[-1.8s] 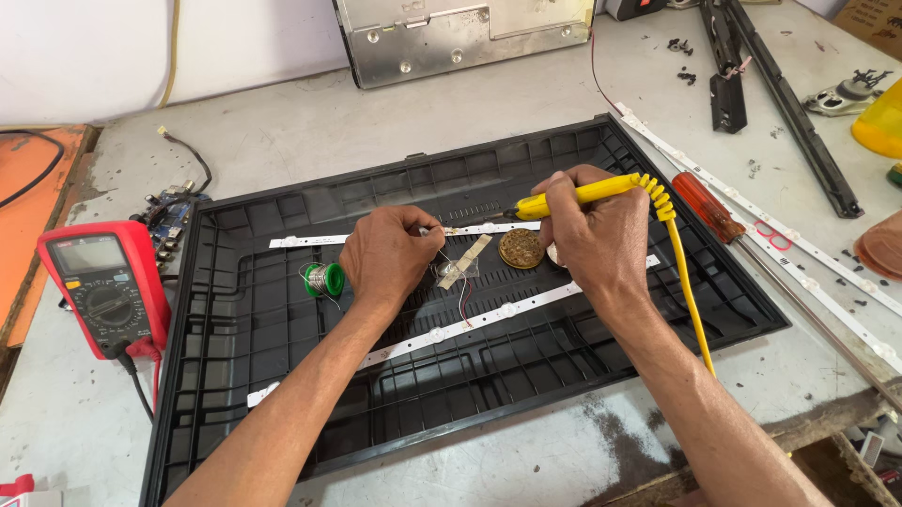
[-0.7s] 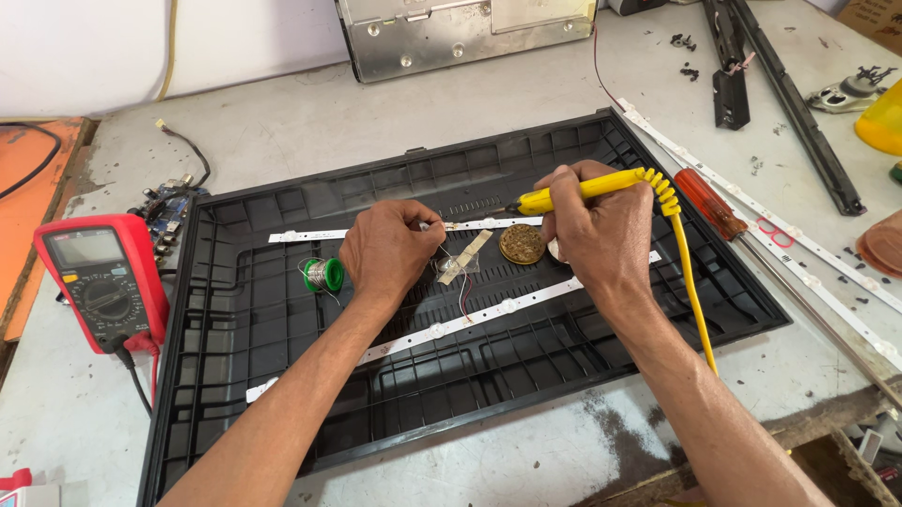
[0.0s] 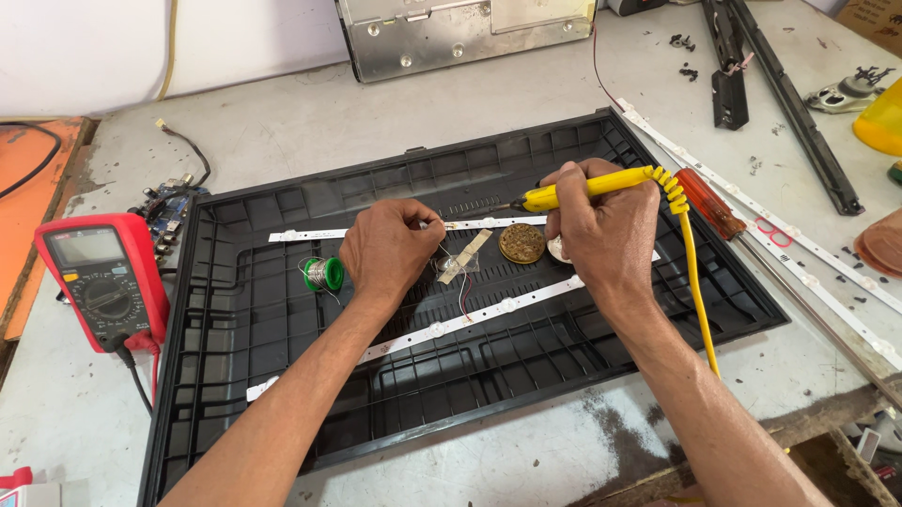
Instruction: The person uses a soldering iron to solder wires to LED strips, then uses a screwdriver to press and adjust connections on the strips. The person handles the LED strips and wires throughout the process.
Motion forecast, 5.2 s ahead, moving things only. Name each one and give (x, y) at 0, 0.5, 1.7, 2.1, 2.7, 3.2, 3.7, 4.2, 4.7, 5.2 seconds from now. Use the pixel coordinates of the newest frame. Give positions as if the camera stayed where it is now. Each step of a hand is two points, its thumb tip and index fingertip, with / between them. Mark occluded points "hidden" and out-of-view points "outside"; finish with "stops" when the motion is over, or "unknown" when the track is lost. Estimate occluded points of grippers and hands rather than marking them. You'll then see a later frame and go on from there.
yellow soldering iron: (567, 193) (632, 182) outside outside outside hidden hidden hidden hidden hidden
green solder wire spool: (324, 273) (324, 273) (324, 273) (324, 273) (324, 273) (324, 273) (324, 273) (359, 302) (402, 339) (581, 481)
round tin of brown flux: (521, 244) (521, 244) (521, 244) (521, 244) (521, 244) (521, 244) (521, 244) (521, 244) (524, 261) (715, 363)
round silver tin lid: (557, 249) (557, 249) (557, 249) (557, 249) (557, 249) (557, 249) (557, 249) (572, 263) (529, 253) (726, 360)
left hand: (433, 227)/(432, 229) (433, 228)/(431, 225) (284, 462)/(277, 428) outside outside outside outside (332, 321)/(353, 282) (385, 401)/(426, 363) outside
right hand: (569, 169)/(543, 188) (646, 154)/(612, 168) outside outside outside outside outside (555, 285)/(578, 219) (517, 271)/(525, 211) (686, 379)/(720, 278)

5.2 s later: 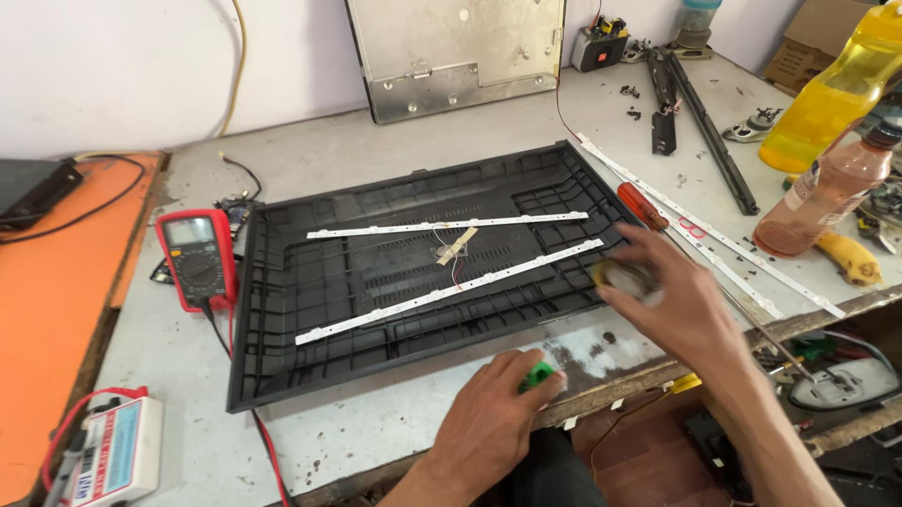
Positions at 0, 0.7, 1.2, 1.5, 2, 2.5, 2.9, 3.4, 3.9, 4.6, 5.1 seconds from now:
round tin of brown flux: (615, 277) (643, 309) (625, 293) (613, 283) (592, 266) stops
round silver tin lid: (627, 280) (660, 315) hidden hidden hidden hidden (619, 283) stops
left hand: (539, 406)/(558, 378) (385, 312)/(383, 284) (370, 317)/(368, 304) (364, 298)/(362, 295) (371, 307)/(368, 297) (366, 298)/(365, 287) (368, 297)/(369, 288) (367, 295)/(369, 287) (362, 292)/(366, 284) (369, 298)/(373, 287) (370, 300)/(372, 292)
right hand: (605, 299)/(625, 229) (637, 323)/(690, 272) (525, 263)/(521, 252) (521, 254)/(523, 244) (520, 257)/(519, 252) (520, 262)/(520, 251) (523, 262)/(521, 253) (526, 262)/(521, 253) (525, 255)/(523, 249) (531, 260)/(525, 252) (533, 260)/(525, 254)

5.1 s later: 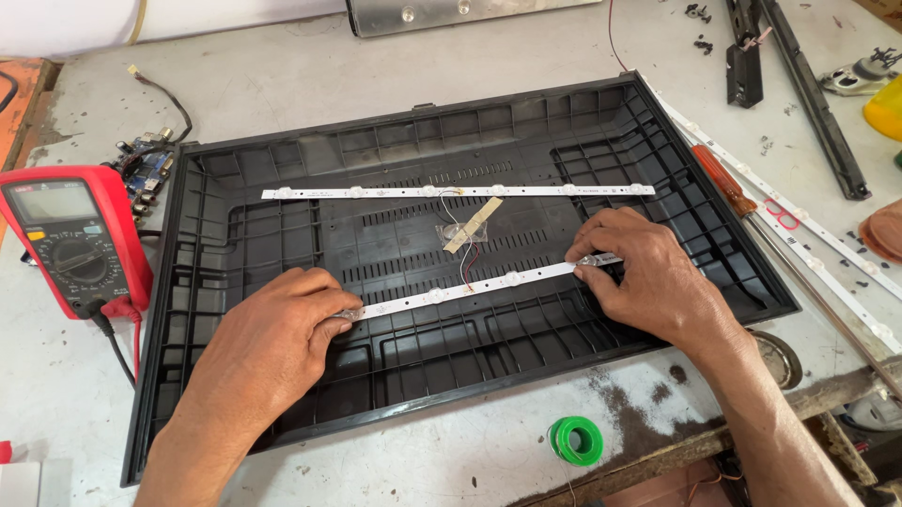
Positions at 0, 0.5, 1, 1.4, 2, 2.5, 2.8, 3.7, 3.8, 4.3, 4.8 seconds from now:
white LED strip: (458, 192) (458, 192) (456, 196) (448, 198) (445, 198) (440, 189) stops
left hand: (353, 323)/(356, 307) (349, 331)/(347, 274) (330, 222)/(336, 193) (332, 218)/(336, 196) (320, 219)/(320, 209) (314, 214)/(318, 206) (326, 222)/(318, 207) (319, 212)/(318, 206) stops
right hand: (583, 269)/(573, 259) (577, 265)/(576, 240) (521, 204)/(522, 192) (519, 203)/(519, 196) (502, 198)/(491, 176) (486, 189)/(485, 176) stops

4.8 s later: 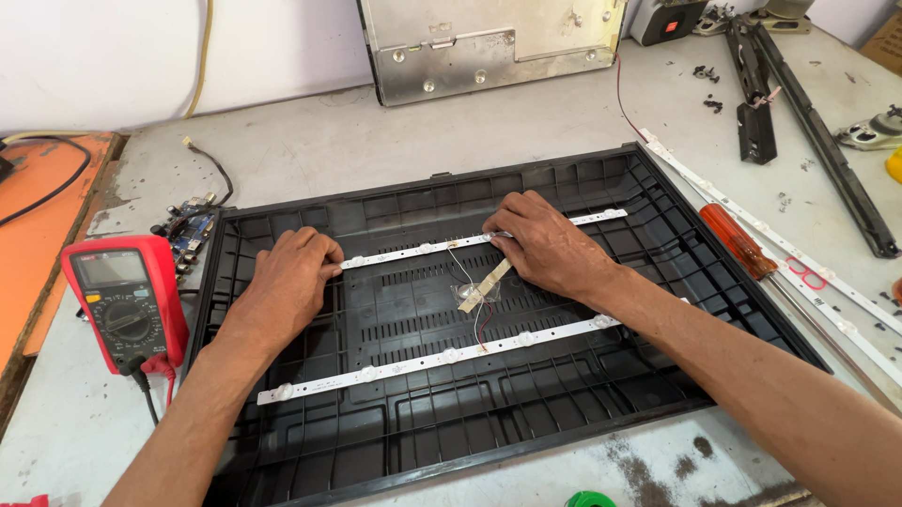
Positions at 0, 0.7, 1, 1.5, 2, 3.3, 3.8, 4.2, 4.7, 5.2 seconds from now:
white LED strip: (451, 244) (431, 252) (424, 252) (453, 256) stops
left hand: (336, 267)/(334, 264) (313, 272)/(314, 260) (307, 276)/(310, 243) (471, 380)/(482, 341) (451, 383)/(487, 365) (432, 380)/(480, 356) (421, 374)/(471, 363) (426, 378)/(480, 361) (448, 379)/(486, 366) (447, 374)/(486, 365)
right hand: (493, 244)/(489, 232) (879, 250)/(861, 228) outside (888, 330)/(883, 319) (604, 337)/(591, 324) (508, 350)/(504, 347) (500, 359)/(505, 353) (507, 356)/(511, 351) (524, 358)/(507, 345) (507, 361)/(515, 347)

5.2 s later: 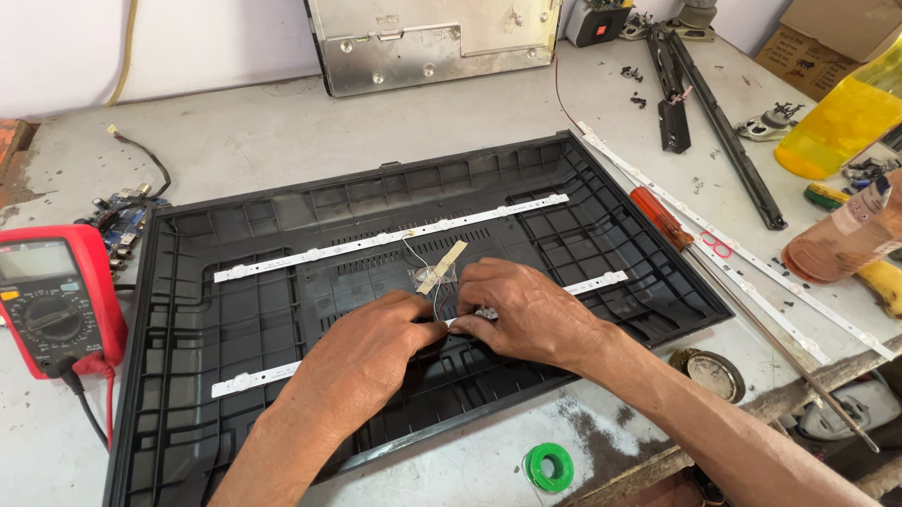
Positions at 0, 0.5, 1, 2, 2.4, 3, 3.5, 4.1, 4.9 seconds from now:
long screwdriver with orange handle: (715, 273) (715, 273) (715, 273) (715, 273) (715, 273) (715, 273) (715, 273) (699, 262) (694, 155)
left hand: (403, 343)/(440, 334) (409, 343)/(441, 335) (411, 347)/(437, 339) (410, 346)/(440, 337) (400, 345)/(442, 325) (381, 348)/(432, 329) (383, 347)/(435, 331) (400, 343)/(434, 329) (411, 334)/(444, 325)
right hand: (459, 327)/(466, 315) (465, 323)/(459, 315) (470, 313)/(470, 304) (466, 320)/(465, 315) (458, 324)/(463, 308) (460, 324)/(465, 315) (459, 325)/(471, 317) (704, 274)/(703, 241) (750, 9)/(701, 24)

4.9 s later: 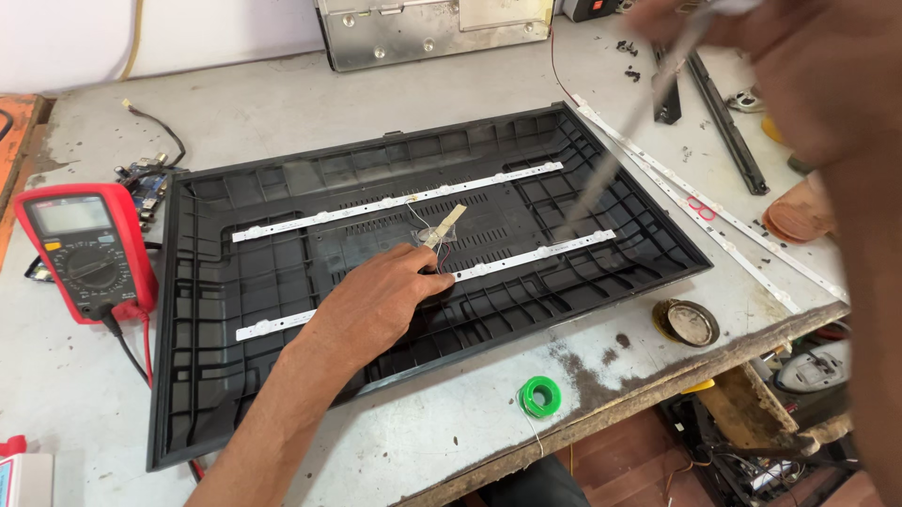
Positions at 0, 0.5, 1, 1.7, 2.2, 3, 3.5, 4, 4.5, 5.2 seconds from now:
long screwdriver with orange handle: (655, 92) (486, 89) (484, 89) (486, 90) (476, 93) (478, 96) (472, 99) (465, 100) stops
right hand: outside (483, 102)/(485, 57) (479, 106)/(481, 62) (479, 103)/(482, 50) (469, 127)/(459, 105) (464, 130)/(465, 112) (460, 144)/(452, 120) (451, 159)/(445, 139) (451, 170)/(446, 151) (454, 182)/(454, 168)

